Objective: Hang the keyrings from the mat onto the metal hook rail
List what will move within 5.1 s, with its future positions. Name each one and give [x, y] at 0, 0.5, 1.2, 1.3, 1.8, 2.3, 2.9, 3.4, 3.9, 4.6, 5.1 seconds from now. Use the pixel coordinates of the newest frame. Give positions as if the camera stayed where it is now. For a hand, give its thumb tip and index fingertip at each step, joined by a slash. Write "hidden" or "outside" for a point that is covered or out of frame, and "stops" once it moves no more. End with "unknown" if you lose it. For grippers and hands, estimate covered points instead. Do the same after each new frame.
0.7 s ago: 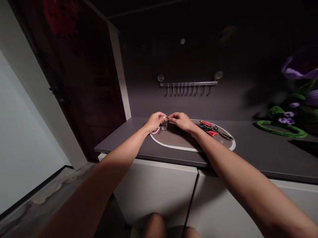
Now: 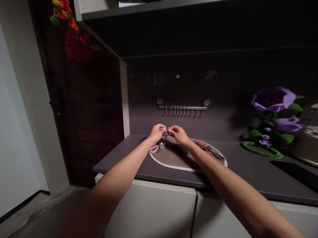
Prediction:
silver keys on a ring: [166, 133] [164, 117] stops
keyring with pink loop strap: [157, 148] [157, 148] [157, 148] [157, 148] [157, 148] [157, 148] [157, 148] [157, 147] [160, 142] [160, 138] [162, 140]
left hand: [166, 128]/[166, 128] [159, 129]/[161, 131] [158, 130]/[160, 131] [158, 130]/[159, 132] [159, 133]/[161, 133] [160, 139]/[162, 140] [160, 141]/[160, 143] [161, 138]/[162, 140] [162, 132]/[162, 133] [163, 128]/[161, 129] [164, 129]/[162, 130]
right hand: [168, 130]/[169, 131] [168, 114]/[167, 114] [167, 116]/[166, 116] [167, 116]/[166, 116] [168, 122]/[167, 121] [168, 140]/[166, 141] [165, 144]/[164, 145] [166, 144]/[164, 144] [168, 137]/[165, 134] [165, 132]/[165, 132] [166, 131]/[165, 132]

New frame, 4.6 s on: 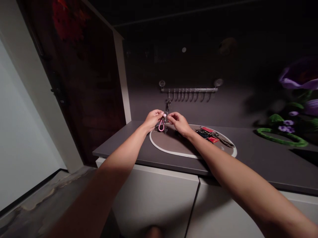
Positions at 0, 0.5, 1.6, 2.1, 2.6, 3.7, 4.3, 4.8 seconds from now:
keyring with pink loop strap: [162, 124] [165, 125] [172, 106] stops
left hand: [165, 113]/[164, 114] [166, 114]/[165, 115] [164, 120]/[165, 121] [163, 119]/[165, 121] [162, 119]/[164, 121] [160, 123]/[162, 124] [159, 127]/[161, 128] [161, 125]/[162, 127]
right hand: [168, 117]/[168, 118] [169, 116]/[168, 117] [178, 97]/[176, 100] unknown

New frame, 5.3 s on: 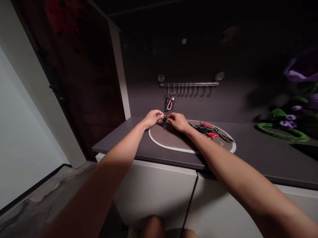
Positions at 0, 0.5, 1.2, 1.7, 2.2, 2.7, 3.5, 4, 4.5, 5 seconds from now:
keyring with black-headed key: [164, 122] [166, 119] [173, 114] [181, 98] [179, 98] [178, 99] stops
left hand: [164, 116]/[164, 117] [166, 115]/[165, 115] [168, 117]/[169, 117] [168, 120]/[168, 122] [168, 120]/[168, 122] [168, 120]/[168, 122] [164, 119]/[166, 121] [162, 122]/[165, 121] [163, 123]/[164, 124] [165, 121]/[166, 123]
right hand: [168, 119]/[166, 119] [168, 116]/[168, 117] [174, 111]/[175, 113] [183, 94]/[181, 96] unknown

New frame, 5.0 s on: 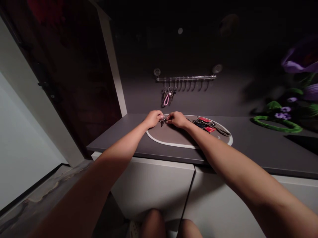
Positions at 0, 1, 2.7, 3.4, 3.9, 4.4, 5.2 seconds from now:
small dark metal keys on a ring: [163, 122] [165, 116] [180, 93] [178, 94] stops
left hand: [163, 116]/[163, 119] [165, 110]/[164, 112] [170, 117]/[171, 119] [170, 117]/[172, 120] [168, 118]/[170, 119] [170, 118]/[170, 119] [173, 122]/[172, 124]
right hand: [167, 122]/[167, 121] [167, 113]/[166, 113] [183, 87]/[180, 88] [182, 90]/[180, 91] [182, 95]/[180, 93] [184, 101]/[182, 100] [180, 118]/[178, 118]

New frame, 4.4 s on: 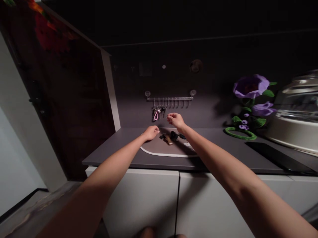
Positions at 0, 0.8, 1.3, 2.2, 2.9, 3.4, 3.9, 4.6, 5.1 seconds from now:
small bunch of black keys: [162, 138] [162, 138] [157, 135] [159, 127] [162, 129] [167, 126] [171, 113] [169, 109] [169, 111]
left hand: [159, 131]/[159, 132] [161, 135]/[160, 137] [158, 131]/[158, 132] [159, 121]/[159, 123] [163, 125]/[162, 125] [163, 125]/[163, 126] [162, 127]/[163, 129] stops
right hand: [169, 117]/[167, 116] [167, 131]/[165, 131] [165, 131]/[164, 132] [163, 127]/[161, 127] [164, 126]/[164, 127] [168, 122]/[169, 123] [171, 108]/[172, 110] [170, 104]/[170, 106] [171, 106]/[171, 108]

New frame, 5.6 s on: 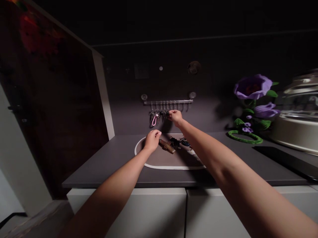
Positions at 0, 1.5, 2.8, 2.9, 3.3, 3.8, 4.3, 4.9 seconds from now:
left hand: [160, 133]/[161, 135] [163, 127]/[165, 128] [164, 133]/[164, 136] [163, 133]/[164, 136] [163, 133]/[164, 136] [170, 137]/[169, 138] [172, 138]/[172, 137] [170, 135]/[169, 133]
right hand: [169, 113]/[169, 113] [177, 120]/[176, 120] [180, 142]/[174, 139] [179, 142]/[174, 139] [176, 138]/[174, 135] [175, 133]/[178, 131] [174, 131]/[177, 129] [174, 129]/[177, 129]

